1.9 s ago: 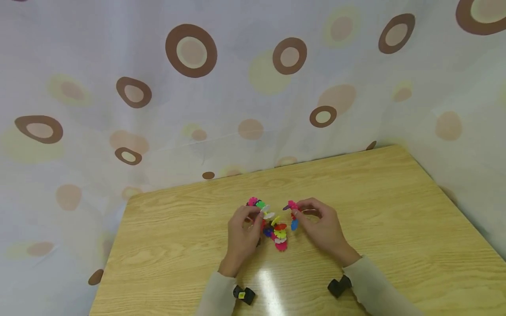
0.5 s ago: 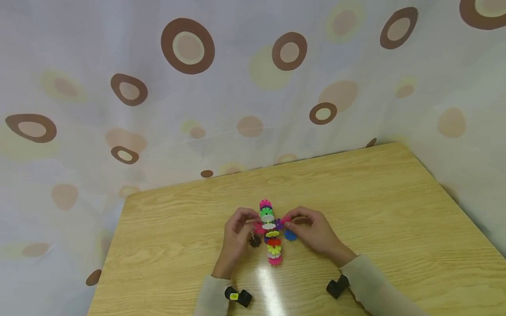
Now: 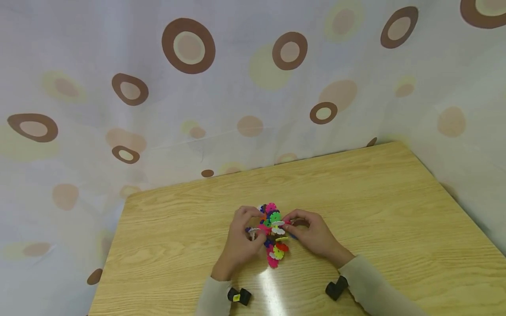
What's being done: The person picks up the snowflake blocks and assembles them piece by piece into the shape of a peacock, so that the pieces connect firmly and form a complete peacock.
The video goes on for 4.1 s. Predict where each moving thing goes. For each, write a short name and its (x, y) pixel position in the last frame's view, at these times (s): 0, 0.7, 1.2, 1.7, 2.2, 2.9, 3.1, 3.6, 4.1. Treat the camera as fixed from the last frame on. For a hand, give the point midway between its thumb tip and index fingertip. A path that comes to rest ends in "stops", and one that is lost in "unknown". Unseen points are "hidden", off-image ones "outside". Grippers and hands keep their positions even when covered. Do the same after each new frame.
large multicolored snowflake block assembly: (272, 233) (274, 236) (266, 229) (264, 227) (266, 230) (270, 233) (268, 233) (269, 232) hidden

